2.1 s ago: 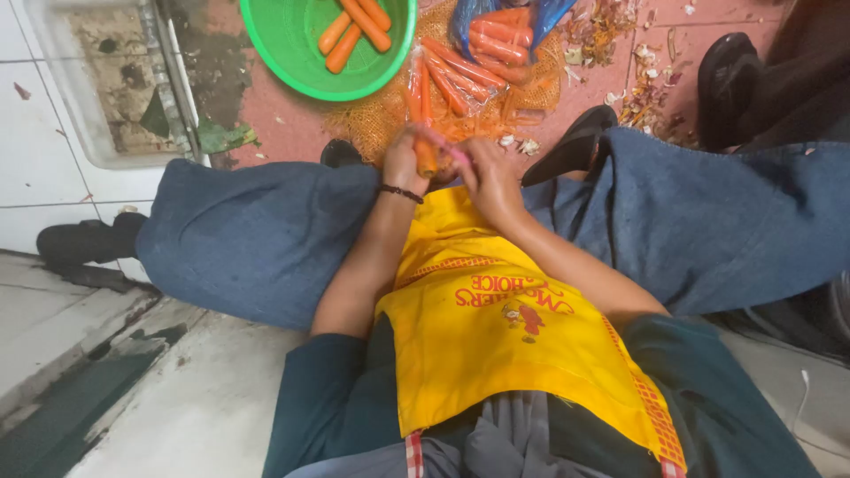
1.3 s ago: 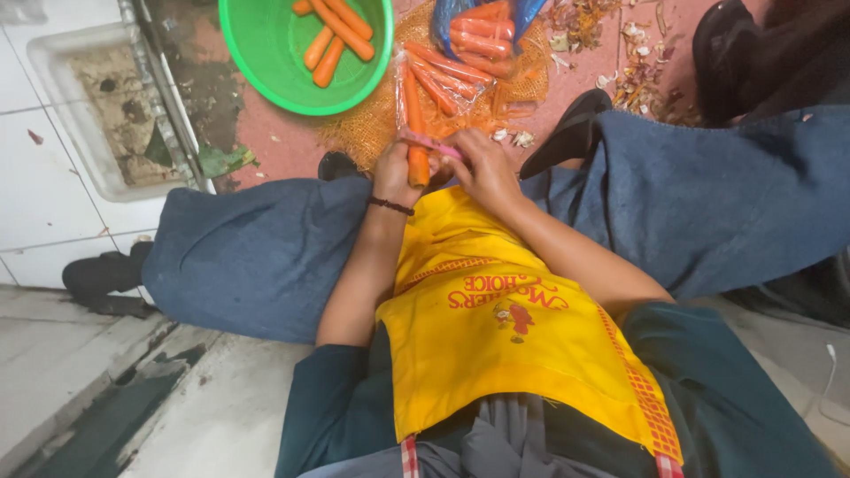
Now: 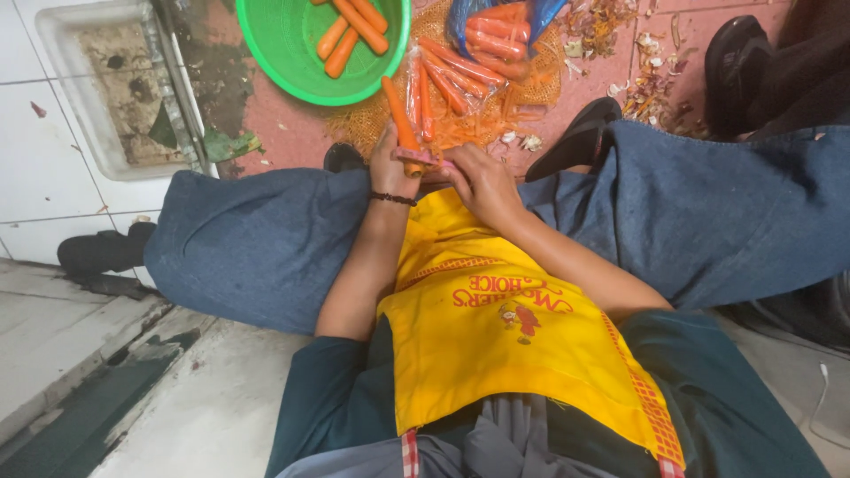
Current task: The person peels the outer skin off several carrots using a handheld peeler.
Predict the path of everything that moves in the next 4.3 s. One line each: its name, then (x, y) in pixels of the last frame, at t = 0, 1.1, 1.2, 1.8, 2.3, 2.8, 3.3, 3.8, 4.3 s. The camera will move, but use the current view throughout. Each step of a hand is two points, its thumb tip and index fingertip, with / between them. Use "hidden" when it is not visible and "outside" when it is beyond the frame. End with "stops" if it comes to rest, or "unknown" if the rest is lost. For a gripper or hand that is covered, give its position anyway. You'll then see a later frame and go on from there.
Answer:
thick orange carrot: (402, 127) (390, 128) (389, 129) (399, 127) (404, 126) (429, 131) (434, 133) (439, 135) (412, 122)
pink handheld peeler: (430, 162) (428, 166) (427, 165) (431, 156) (432, 164) (452, 121) (466, 106) (470, 112) (446, 133)
left hand: (390, 122)/(404, 119) (376, 123)/(400, 127) (375, 125)/(398, 126) (387, 126)/(402, 125) (388, 125)/(408, 124) (412, 128)/(429, 118) (422, 128)/(437, 107) (428, 132)/(442, 114) (393, 115)/(418, 114)
right hand: (444, 170)/(444, 158) (439, 175)/(441, 163) (439, 175)/(442, 165) (443, 164)/(446, 154) (446, 173)/(449, 164) (465, 131)/(467, 119) (478, 117)/(483, 106) (484, 123)/(483, 114) (461, 143)/(459, 134)

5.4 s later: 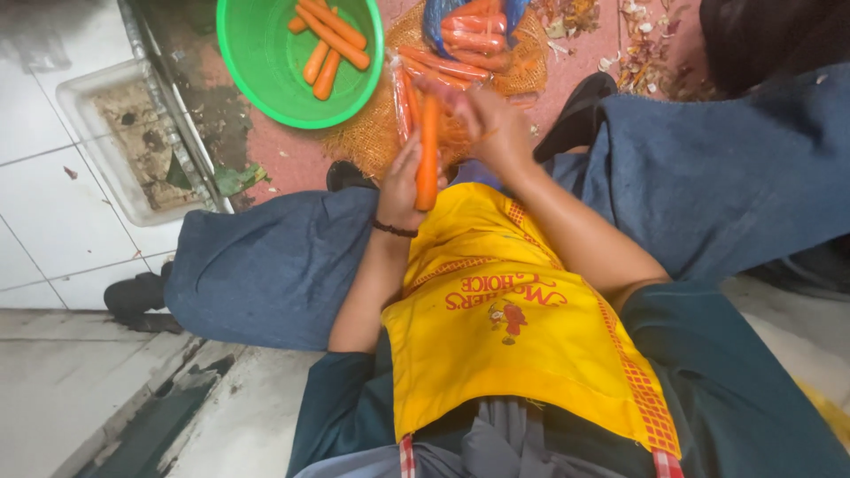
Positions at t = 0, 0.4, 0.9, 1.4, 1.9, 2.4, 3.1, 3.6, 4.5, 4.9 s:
thick orange carrot: (428, 151) (422, 145) (415, 142) (430, 147) (435, 140) (417, 134) (430, 138) (418, 135) (426, 136) (426, 139)
pink handheld peeler: (449, 96) (440, 114) (437, 115) (476, 78) (475, 84) (435, 126) (499, 53) (488, 75) (497, 66) (505, 50)
left hand: (415, 147)/(421, 124) (415, 145)/(417, 122) (404, 142)/(410, 120) (423, 156)/(426, 128) (424, 152)/(430, 121) (405, 146)/(413, 118) (414, 150)/(423, 120) (395, 142)/(411, 121) (408, 144)/(420, 119) (409, 149)/(421, 126)
right hand: (461, 106)/(465, 101) (456, 121)/(459, 115) (450, 127)/(455, 120) (482, 92)/(490, 92) (482, 94)/(491, 90) (450, 140)/(456, 132) (503, 74)/(510, 76) (489, 88)/(492, 82) (493, 87)/(499, 83) (503, 69)/(507, 61)

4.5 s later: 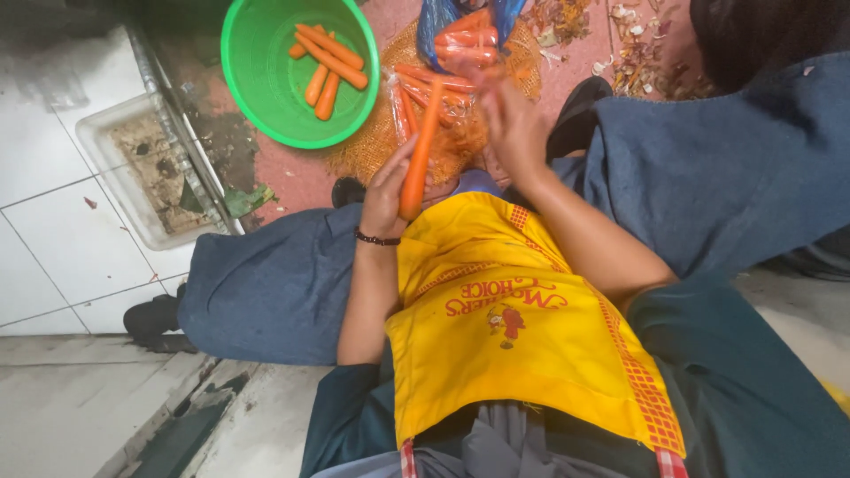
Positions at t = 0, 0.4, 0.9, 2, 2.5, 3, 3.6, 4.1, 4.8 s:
thick orange carrot: (421, 153) (421, 155) (419, 155) (410, 151) (412, 159) (427, 165) (418, 169) (458, 136) (413, 136)
pink handheld peeler: (485, 82) (492, 67) (483, 85) (431, 158) (451, 109) (473, 92) (431, 149) (495, 78) (473, 86)
left hand: (404, 162)/(415, 137) (405, 166)/(417, 144) (405, 168)/(413, 141) (395, 163)/(406, 140) (397, 163)/(417, 147) (409, 178)/(416, 165) (411, 156)/(411, 143) (453, 198)/(439, 191) (408, 158)/(411, 128)
right hand: (482, 102)/(488, 99) (491, 85)/(495, 77) (489, 92)/(497, 84) (441, 158)/(448, 150) (461, 118)/(466, 116) (472, 118)/(484, 106) (423, 183)/(425, 170) (469, 109)/(474, 95) (477, 103)/(477, 100)

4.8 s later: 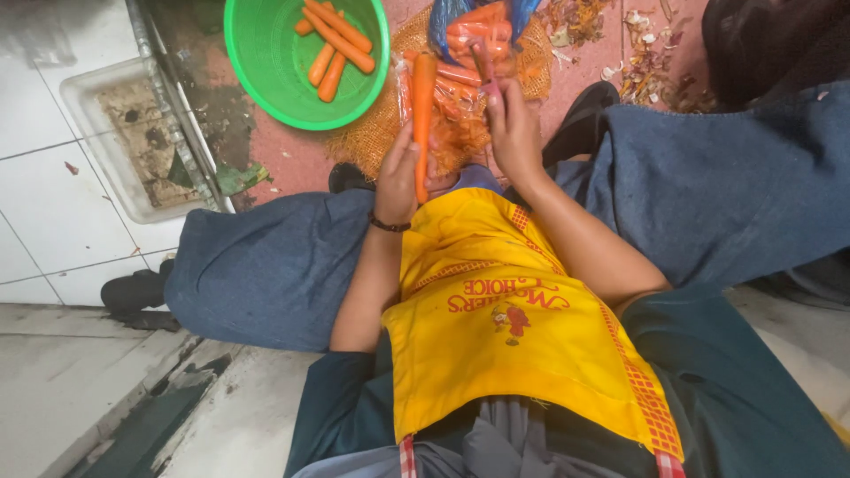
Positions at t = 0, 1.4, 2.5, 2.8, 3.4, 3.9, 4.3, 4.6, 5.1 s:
thick orange carrot: (422, 123) (438, 132) (434, 138) (430, 131) (436, 131) (426, 128) (441, 136) (425, 131) (428, 133)
pink handheld peeler: (487, 77) (500, 85) (463, 97) (458, 107) (492, 81) (468, 103) (507, 66) (435, 145) (441, 139)
left hand: (415, 146)/(421, 115) (427, 157)/(428, 131) (422, 156)/(428, 131) (416, 154)/(425, 130) (422, 153)/(430, 131) (414, 149)/(427, 131) (423, 155)/(437, 140) (409, 154)/(424, 158) (412, 151)/(423, 151)
right hand: (491, 95)/(491, 92) (500, 90)/(500, 86) (472, 109)/(478, 103) (470, 123)/(473, 118) (496, 95)/(501, 82) (477, 115)/(480, 111) (509, 80)/(515, 71) (447, 157)/(452, 142) (455, 151)/(462, 144)

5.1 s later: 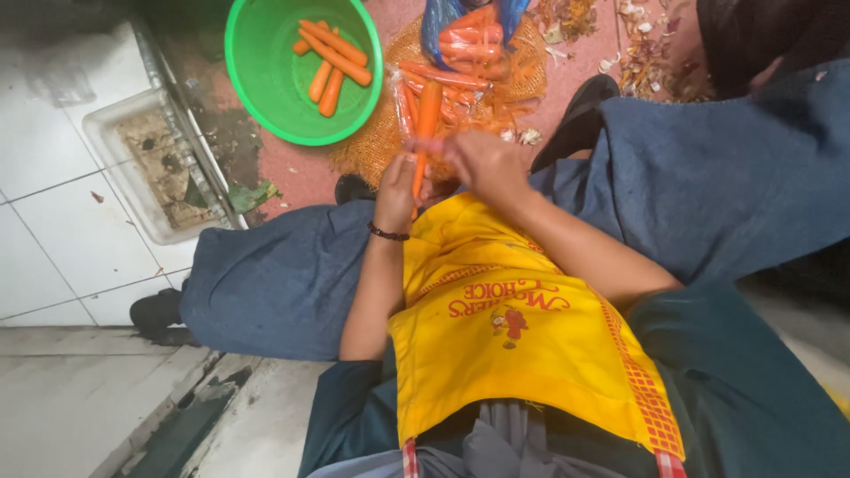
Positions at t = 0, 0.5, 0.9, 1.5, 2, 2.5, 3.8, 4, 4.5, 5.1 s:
thick orange carrot: (425, 139) (424, 136) (449, 147) (444, 143) (432, 145) (422, 138) (432, 147) (430, 145) (435, 146) (419, 141)
pink handheld peeler: (436, 146) (427, 154) (498, 71) (487, 74) (454, 102) (438, 134) (462, 95) (473, 91) (467, 97) (462, 96)
left hand: (411, 159)/(422, 158) (410, 153)/(427, 143) (427, 167)/(441, 152) (426, 167)/(435, 148) (420, 163)/(430, 146) (408, 157)/(419, 140) (420, 163)/(430, 140) (418, 160)/(427, 138) (420, 162)/(430, 139) (407, 152)/(420, 134)
right hand: (450, 156)/(456, 149) (440, 162)/(447, 153) (498, 79)/(504, 71) (489, 91)/(496, 87) (461, 122)/(471, 119) (447, 147)/(451, 140) (468, 113)/(474, 103) (479, 106)/(486, 98) (482, 106)/(488, 98) (469, 113)/(479, 109)

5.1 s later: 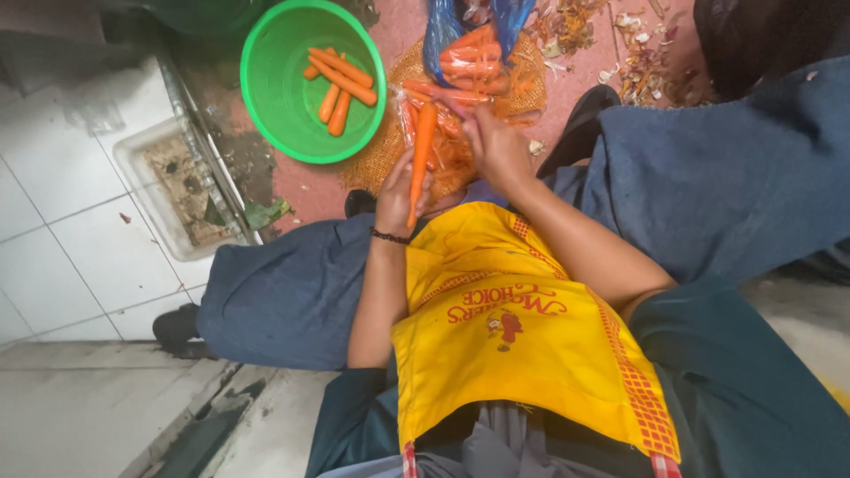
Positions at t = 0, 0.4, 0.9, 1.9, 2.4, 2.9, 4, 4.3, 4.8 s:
thick orange carrot: (422, 155) (449, 172) (309, 80) stops
pink handheld peeler: (460, 110) (483, 110) (450, 133) (413, 124) (429, 173) (412, 202) (420, 168) (411, 201) (416, 167)
slender orange carrot: (418, 133) (418, 133) (418, 133) (400, 151) (408, 158) (393, 170) (416, 167) (399, 161) (416, 163)
left hand: (409, 165)/(422, 148) (436, 178)/(450, 167) (353, 161)/(334, 156) (410, 163)/(382, 134) (397, 160)/(415, 145) (379, 173)/(402, 157) (404, 167)/(428, 155) (386, 167)/(410, 150) (407, 169)/(426, 161)
right hand: (467, 126)/(477, 122) (467, 126)/(483, 116) (458, 140)/(458, 140) (400, 135)/(413, 115) (444, 188)/(449, 179) (427, 212)/(431, 201) (434, 181)/(440, 176) (423, 208)/(429, 198) (431, 174)/(440, 169)

